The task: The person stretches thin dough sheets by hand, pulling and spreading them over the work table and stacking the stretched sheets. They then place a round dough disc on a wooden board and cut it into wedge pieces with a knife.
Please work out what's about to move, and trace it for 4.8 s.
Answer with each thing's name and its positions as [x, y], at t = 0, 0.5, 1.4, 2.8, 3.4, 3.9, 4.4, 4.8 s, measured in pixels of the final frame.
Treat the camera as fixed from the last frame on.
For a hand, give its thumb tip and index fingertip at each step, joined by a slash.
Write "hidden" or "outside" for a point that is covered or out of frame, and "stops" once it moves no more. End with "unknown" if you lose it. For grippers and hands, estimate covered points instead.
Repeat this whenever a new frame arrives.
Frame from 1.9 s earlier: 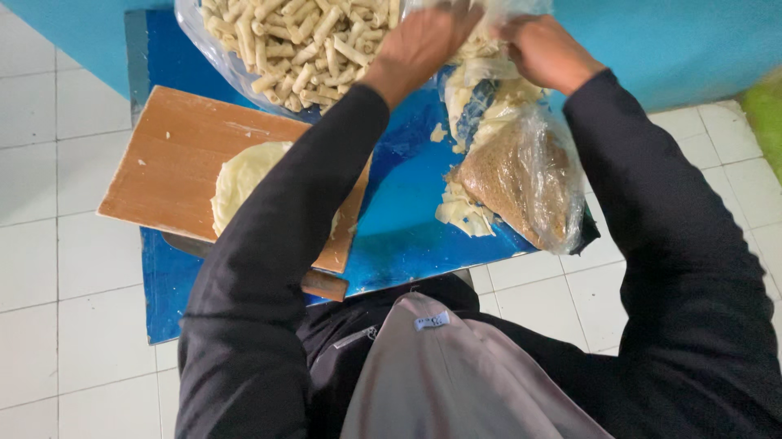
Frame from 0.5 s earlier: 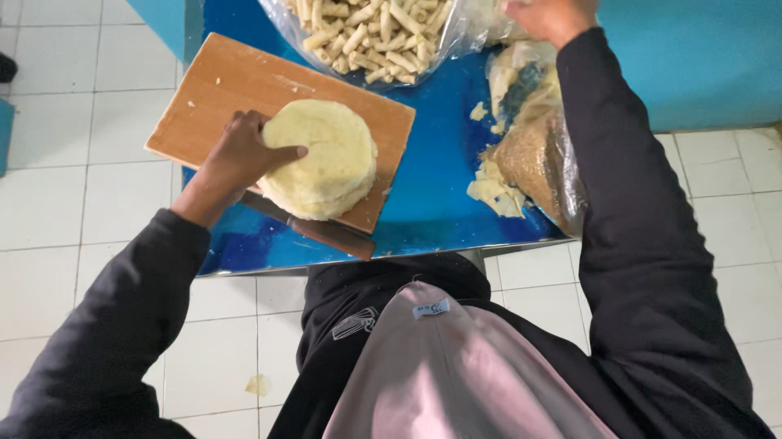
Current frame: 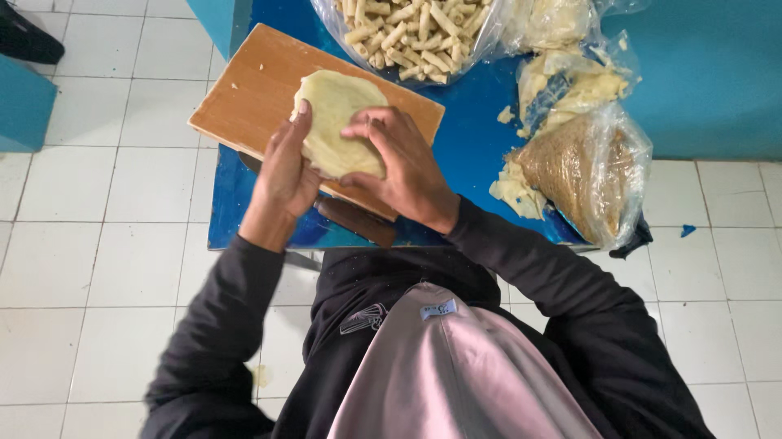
stack of thin yellow dough sheets: [340, 122] [366, 113] [370, 116] [374, 118] [384, 121] [358, 122] [350, 133] [359, 131]
single round pale dough sheet: hidden hidden hidden hidden hidden [409, 123] [398, 150] [395, 156]
left hand: [304, 105]/[326, 101] [347, 146]/[370, 135] [357, 158]/[368, 140] [368, 141]/[373, 124] [370, 123]/[381, 116] [322, 120]/[334, 100] [317, 120]/[328, 93] [332, 122]/[338, 95]
right hand: [342, 182]/[346, 137] [370, 156]/[379, 145] [378, 165]/[381, 155] [424, 107]/[410, 109] [423, 105]/[410, 89] [440, 122]/[412, 111] [421, 135]/[392, 122] [385, 136]/[392, 106]

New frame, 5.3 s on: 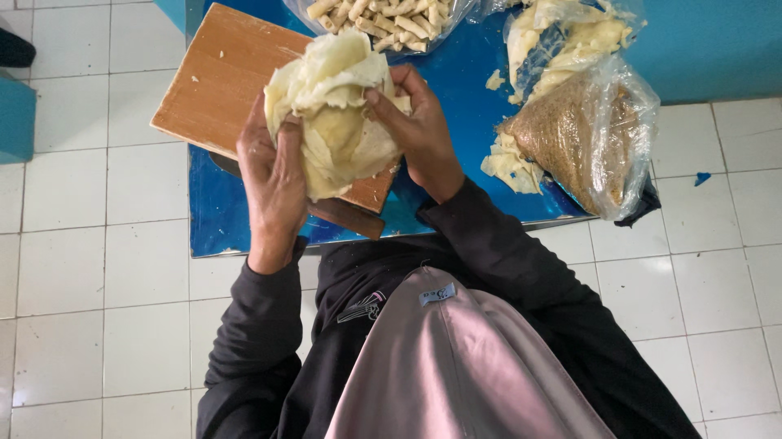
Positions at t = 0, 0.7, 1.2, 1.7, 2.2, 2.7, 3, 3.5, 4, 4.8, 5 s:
stack of thin yellow dough sheets: [335, 112] [295, 97] [226, 91] [200, 108] [363, 72] [409, 110] [414, 134] [429, 130] [437, 154] [441, 163] [446, 167]
single round pale dough sheet: [376, 134] [384, 101] [455, 115] [356, 118] [342, 129] stops
left hand: [294, 111]/[298, 79] [242, 124]/[241, 88] [187, 131]/[193, 95] [153, 148]/[160, 107] [341, 110]/[352, 76] [384, 130]/[405, 104] [375, 139]/[399, 116] [404, 143]/[408, 113] [409, 139]/[414, 137] [430, 154]/[426, 145] [426, 159]/[428, 150]
right hand: [375, 95]/[372, 86] [408, 93]/[381, 84] [482, 97]/[456, 88] [354, 184]/[331, 141] [349, 113]/[378, 69] [415, 131]/[429, 122] [459, 122]/[459, 122] [433, 154]/[432, 142] [441, 132]/[440, 125] [450, 178]/[458, 174] [473, 181]/[478, 177]

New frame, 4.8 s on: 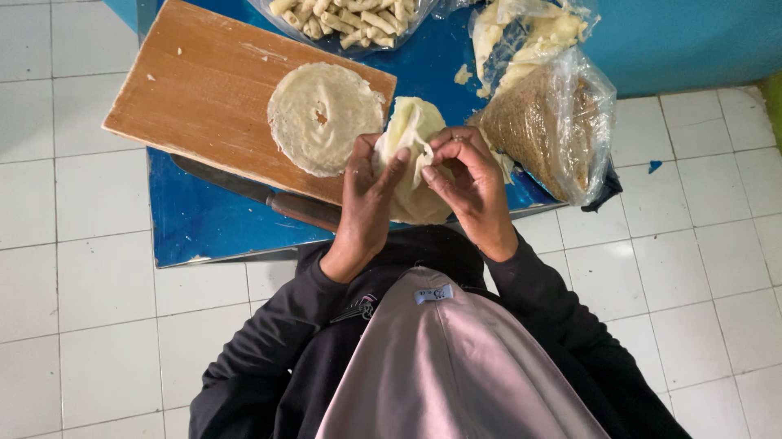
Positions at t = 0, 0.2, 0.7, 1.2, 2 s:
stack of thin yellow dough sheets: [415, 159] [420, 162] [359, 58] [207, 82] [245, 77]
left hand: [403, 150]/[399, 141] [400, 154]/[401, 145] [347, 91]/[347, 75] [145, 91]/[156, 84] [187, 76]/[193, 78]
right hand: [425, 172]/[432, 168] [447, 175]/[452, 170] [378, 89]/[394, 66] [271, 45]/[260, 50] [311, 67]/[310, 66]

